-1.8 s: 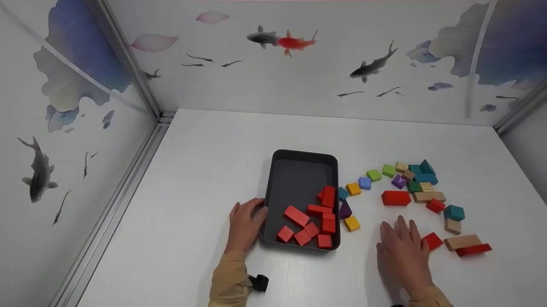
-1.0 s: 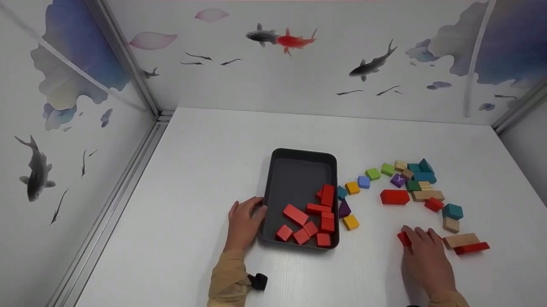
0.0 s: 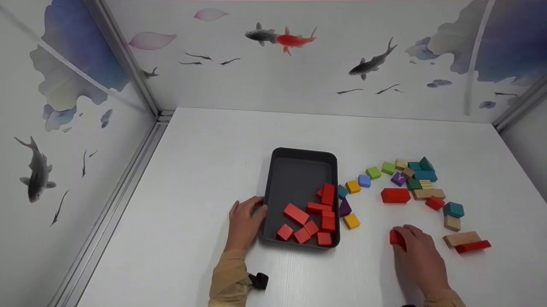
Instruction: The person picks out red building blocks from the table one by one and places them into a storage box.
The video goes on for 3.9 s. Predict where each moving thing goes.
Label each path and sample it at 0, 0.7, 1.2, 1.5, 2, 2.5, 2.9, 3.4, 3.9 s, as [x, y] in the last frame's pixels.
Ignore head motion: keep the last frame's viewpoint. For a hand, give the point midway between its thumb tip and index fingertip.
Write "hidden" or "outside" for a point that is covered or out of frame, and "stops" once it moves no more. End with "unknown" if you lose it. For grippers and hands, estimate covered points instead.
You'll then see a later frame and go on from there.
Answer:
small red cube: [396, 237] [392, 232] [378, 217] [357, 216] [338, 213] [333, 197] [329, 191] [330, 186] [325, 182]
right hand: [396, 239] [391, 236] [377, 219] [356, 216] [339, 212] [335, 200] [333, 193] [331, 187] [327, 182]

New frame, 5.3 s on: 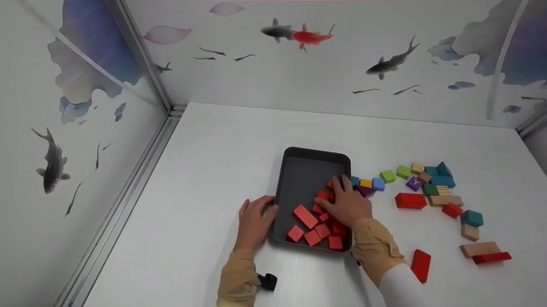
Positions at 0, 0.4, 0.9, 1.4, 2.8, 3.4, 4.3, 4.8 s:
flat red rectangular block: [421, 265] [421, 265] [421, 265] [421, 265] [411, 262] [407, 245] [358, 200] [340, 183]
right hand: [328, 189] [329, 191] [336, 201] [361, 221] [402, 262] [401, 241] [353, 203] [337, 187]

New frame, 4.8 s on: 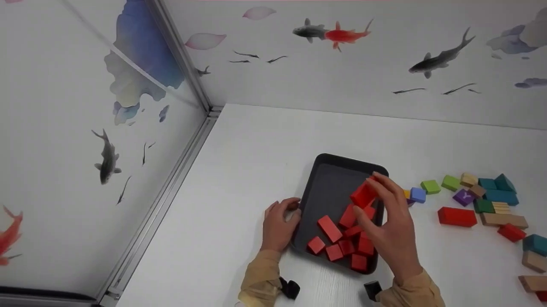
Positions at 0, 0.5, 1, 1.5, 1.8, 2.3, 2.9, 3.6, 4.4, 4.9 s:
flat red rectangular block: [365, 194] [338, 216] [340, 216] [337, 216] [339, 214] [340, 213] [336, 202] stops
right hand: [365, 197] [334, 215] [338, 217] [334, 221] [337, 217] [338, 216] [343, 211] [429, 209] [441, 218] [449, 221]

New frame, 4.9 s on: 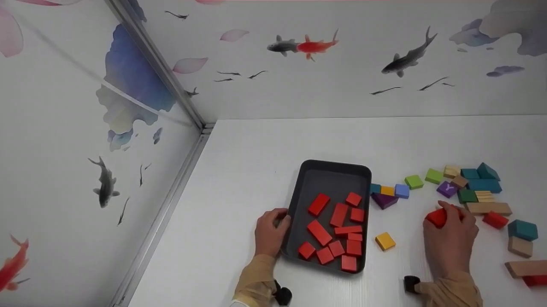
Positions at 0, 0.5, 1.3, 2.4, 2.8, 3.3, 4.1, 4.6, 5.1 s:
thick red rectangular block: [442, 216] [467, 213] [455, 212] [422, 200] [401, 210] [368, 217] [354, 213] [359, 210] [358, 217]
right hand: [434, 214] [463, 205] [452, 206] [432, 194] [399, 196] [370, 199] [350, 212] [359, 211] [359, 221]

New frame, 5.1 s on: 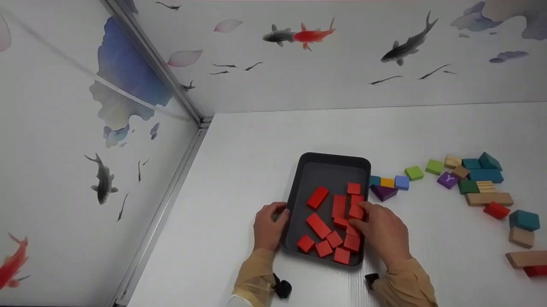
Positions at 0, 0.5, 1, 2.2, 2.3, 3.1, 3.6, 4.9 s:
long red block: [535, 270] [535, 270] [535, 270] outside [542, 261] [517, 253] [505, 245] [416, 223]
long natural wood plank: [527, 258] [527, 258] [527, 258] [527, 258] [525, 248] [504, 239] [487, 230] [490, 233]
small natural wood block: [521, 237] [521, 237] [521, 237] [521, 237] [502, 229] [491, 223] [472, 216] [470, 214]
right hand: [358, 213] [358, 208] [378, 200] [533, 256] [529, 259] [518, 254] [512, 244] [426, 214]

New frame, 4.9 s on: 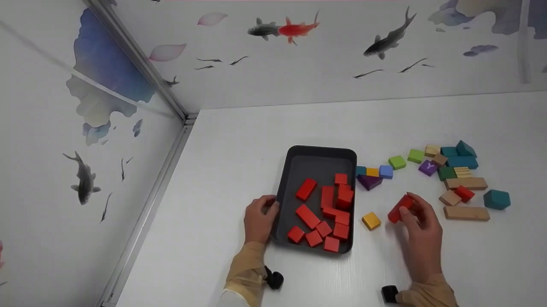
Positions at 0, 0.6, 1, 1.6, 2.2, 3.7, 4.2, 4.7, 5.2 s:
long red block: [401, 209] [361, 206] [341, 209] [324, 215] [313, 210] stops
right hand: [409, 200] [370, 199] [350, 206] [329, 217] [325, 217] [438, 190] [476, 192] [468, 192] [460, 193]

